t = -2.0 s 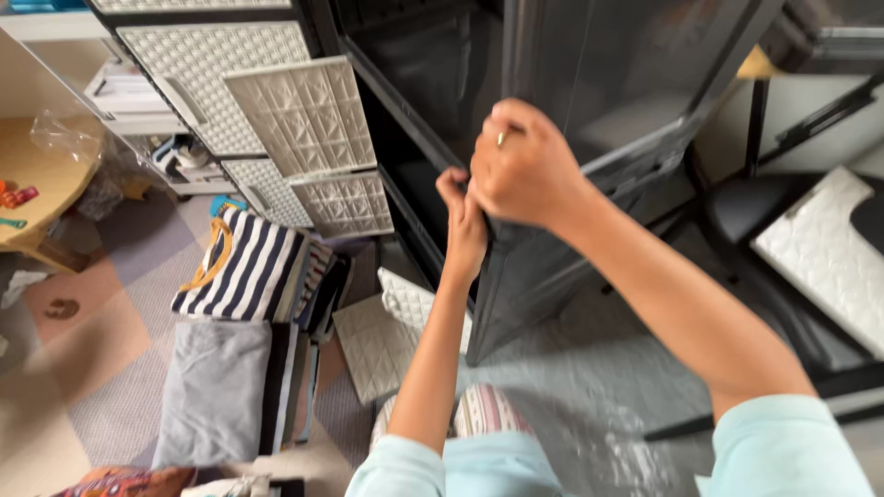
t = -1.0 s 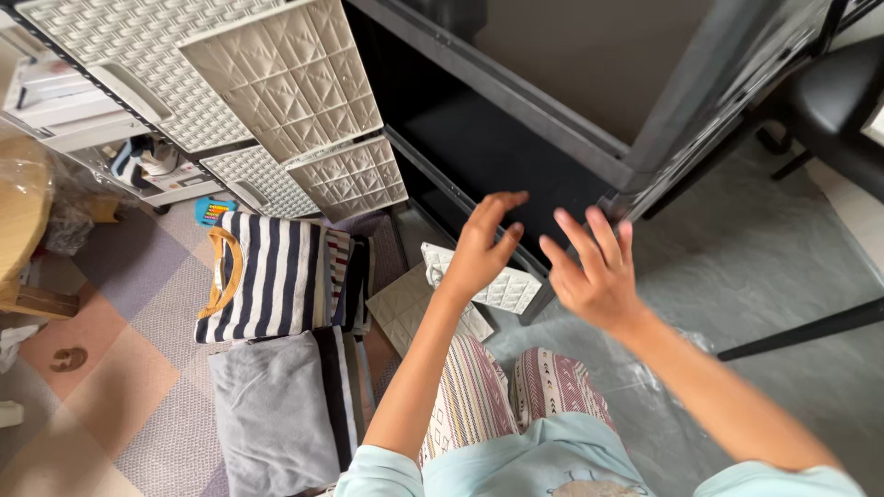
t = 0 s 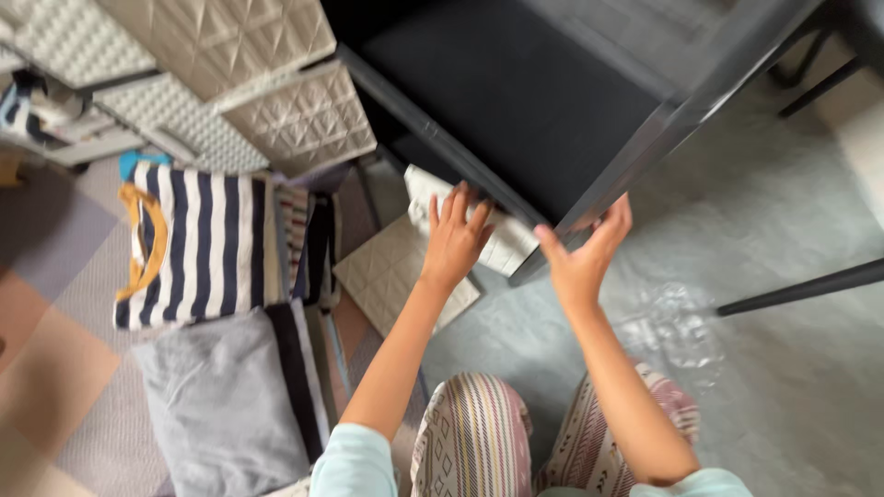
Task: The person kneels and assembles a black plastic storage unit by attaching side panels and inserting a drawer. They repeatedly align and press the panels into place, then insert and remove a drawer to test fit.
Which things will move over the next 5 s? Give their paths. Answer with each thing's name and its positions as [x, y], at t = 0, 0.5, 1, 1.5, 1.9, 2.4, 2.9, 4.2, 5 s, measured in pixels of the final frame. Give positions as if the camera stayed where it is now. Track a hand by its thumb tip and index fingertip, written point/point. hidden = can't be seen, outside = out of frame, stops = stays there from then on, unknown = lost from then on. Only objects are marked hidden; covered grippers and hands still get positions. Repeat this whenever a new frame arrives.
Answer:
cream embossed square door panel: [394, 276] [394, 276] [402, 291] [378, 316] [128, 354] hidden hidden outside outside
left hand: [492, 229]/[494, 199] [418, 274]/[401, 252] [396, 301]/[361, 296] [370, 357]/[352, 342] [278, 407]/[249, 383] unknown
right hand: [539, 228]/[616, 191] [464, 286]/[464, 274] [466, 293]/[479, 273] [478, 303]/[485, 299] [498, 329]/[506, 323] unknown

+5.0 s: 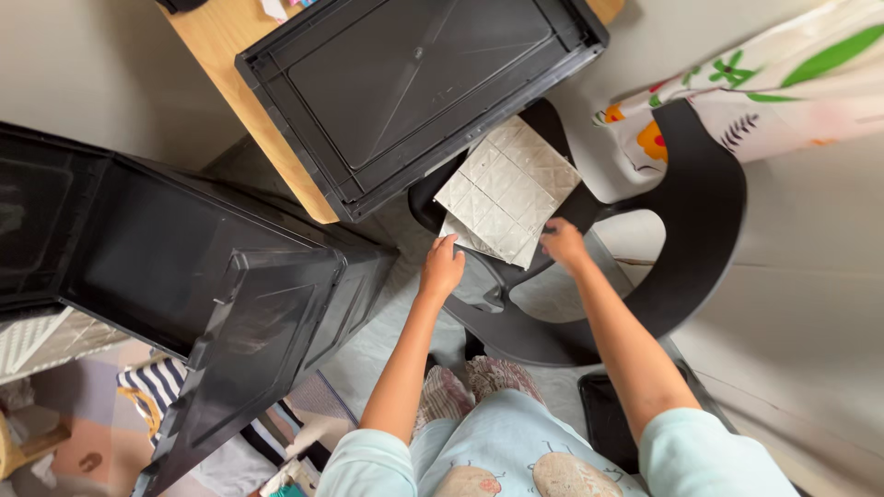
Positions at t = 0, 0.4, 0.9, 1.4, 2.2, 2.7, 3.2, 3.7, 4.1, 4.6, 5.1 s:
black plastic storage unit: [186, 290] [186, 290] [186, 290] [186, 290] [186, 290] [186, 290] [186, 290] [133, 259] [125, 248] [127, 257] [150, 250]
black plastic chair: [587, 228] [587, 228] [593, 222] [600, 238] [620, 258] stops
left hand: [460, 251]/[455, 234] [469, 278]/[428, 257] [492, 294]/[460, 266] [501, 314]/[474, 289] [500, 315]/[463, 282] [401, 371]/[383, 343] [212, 424]/[175, 405] [216, 350]/[192, 323] [208, 344]/[207, 339] [199, 346]/[193, 336] [211, 340]/[205, 326]
right hand: [541, 235]/[546, 222] [663, 266]/[673, 252] [656, 291]/[669, 295] [664, 308]/[675, 316] [679, 342]/[720, 319] [509, 340]/[508, 319] [288, 388]/[279, 331] [223, 344]/[156, 318] [206, 332]/[162, 309] [219, 321]/[156, 313] [247, 291]/[248, 254]

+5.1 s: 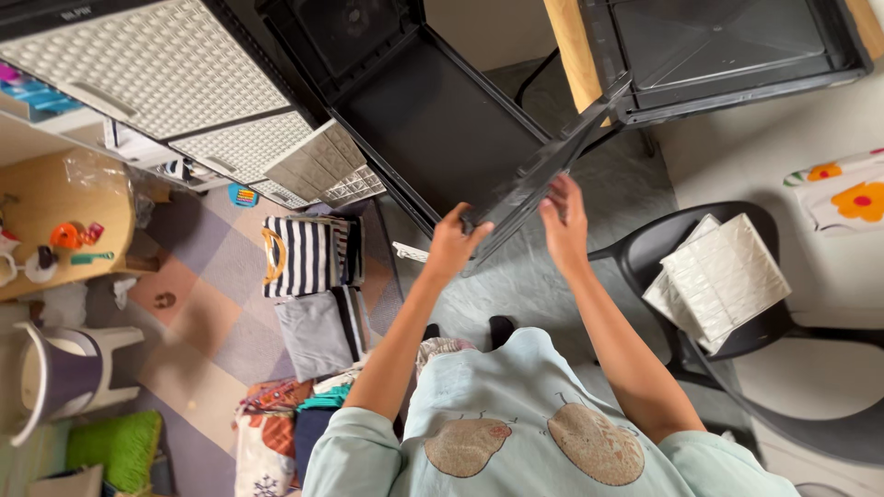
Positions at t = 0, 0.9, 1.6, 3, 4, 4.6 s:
black plastic storage unit: [449, 131] [466, 148] [467, 152] [442, 159] [452, 178] [457, 184]
left hand: [492, 224]/[476, 212] [456, 217]/[454, 219] [461, 225]/[455, 228] [474, 245]/[435, 233] [485, 276]/[446, 255] [465, 300]/[436, 267]
right hand: [543, 200]/[558, 172] [468, 256]/[493, 249] [484, 263]/[487, 267] [577, 208]/[579, 201] [563, 157]/[552, 162] [578, 215]/[568, 210]

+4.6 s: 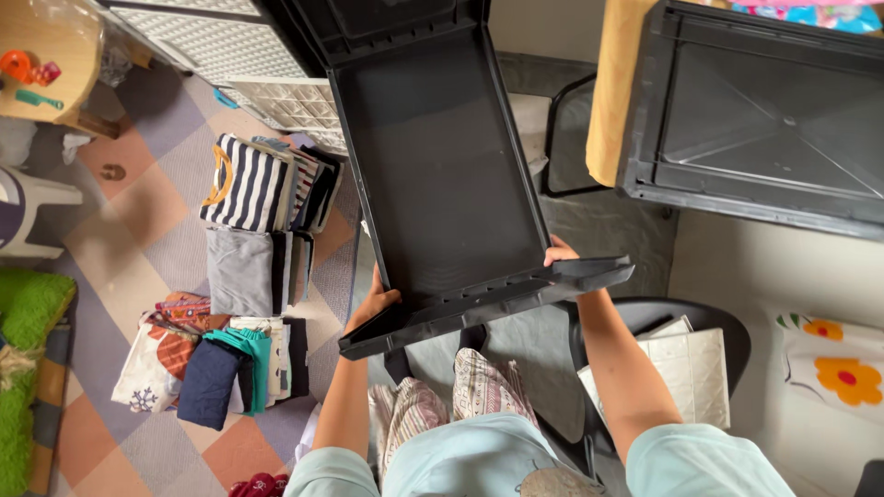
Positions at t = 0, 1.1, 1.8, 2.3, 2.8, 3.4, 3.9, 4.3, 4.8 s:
black plastic storage unit: [442, 173] [430, 212] [432, 229] [438, 226] [464, 273] [456, 282] [430, 289] [432, 287] [432, 300]
left hand: [399, 296]/[384, 252] [368, 321]/[363, 290] [363, 356]/[355, 329] [375, 344]/[360, 331] [364, 355]/[346, 326] [370, 351]/[366, 332] [348, 347]/[347, 335] [352, 341]/[349, 327] [350, 360]/[335, 337]
right hand: [542, 256]/[535, 247] [517, 314]/[516, 310] [520, 348]/[527, 324] [502, 328]/[531, 308] [505, 325]/[542, 310] [497, 346]/[521, 334] [485, 356]/[496, 326] [489, 356]/[498, 327] [493, 363]/[500, 334]

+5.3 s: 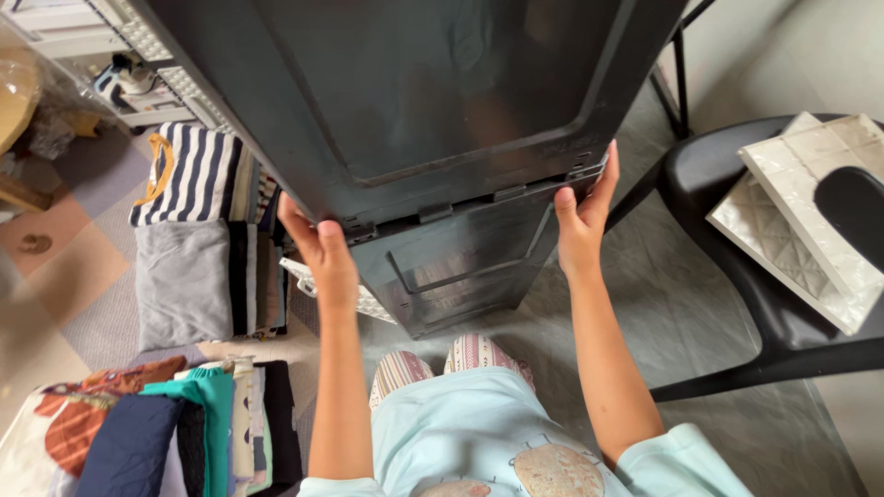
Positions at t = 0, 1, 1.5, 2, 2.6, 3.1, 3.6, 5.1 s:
black plastic storage unit: [442, 152] [488, 81] [509, 94] [521, 88] [519, 50] [519, 50] [527, 32] [528, 74]
left hand: [326, 223]/[301, 185] [511, 140]/[474, 110] [554, 138]/[538, 100] [565, 159]/[559, 96] [406, 107]/[398, 69] [334, 23]/outside [356, 45]/outside [404, 66]/[394, 61]
right hand: [563, 187]/[610, 140] [571, 123]/[597, 99] [522, 174]/[584, 132] [588, 182]/[636, 128] [471, 128]/[466, 99] [375, 24]/[368, 19] [338, 23]/[352, 2] [363, 4]/outside

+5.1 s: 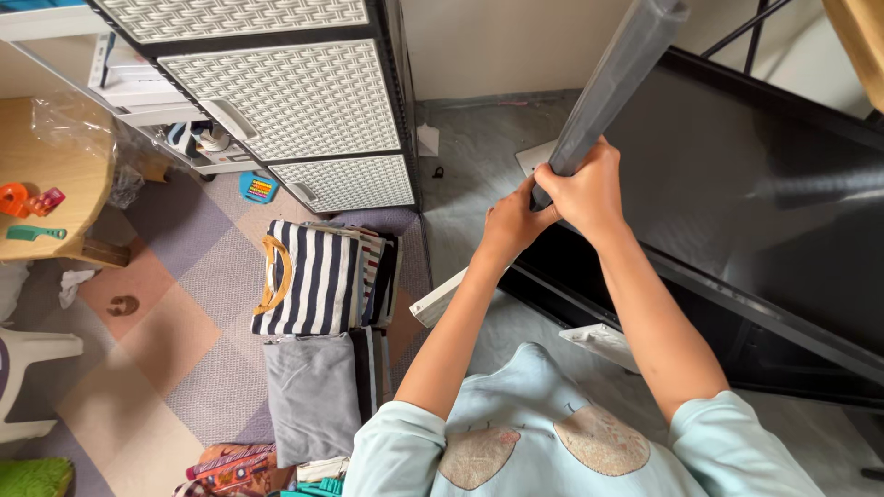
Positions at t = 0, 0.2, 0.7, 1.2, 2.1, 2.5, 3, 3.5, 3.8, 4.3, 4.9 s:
left hand: [571, 208]/[539, 172] [572, 213]/[539, 172] [571, 213]/[538, 177] [574, 215]/[536, 180] [562, 169]/[538, 98] [559, 134]/[542, 81] [529, 185]/[529, 130] [532, 236]/[523, 165] [520, 239]/[522, 170] [512, 240]/[501, 219] [509, 243]/[507, 234]
right hand: [544, 164]/[563, 156] [547, 166]/[562, 166] [543, 155]/[558, 156] [547, 161]/[563, 153] [561, 171]/[551, 166] [522, 204]/[532, 184] [523, 149]/[610, 86] [534, 159]/[552, 116] [538, 170]/[552, 163] [515, 155]/[576, 60] [567, 220]/[552, 188]

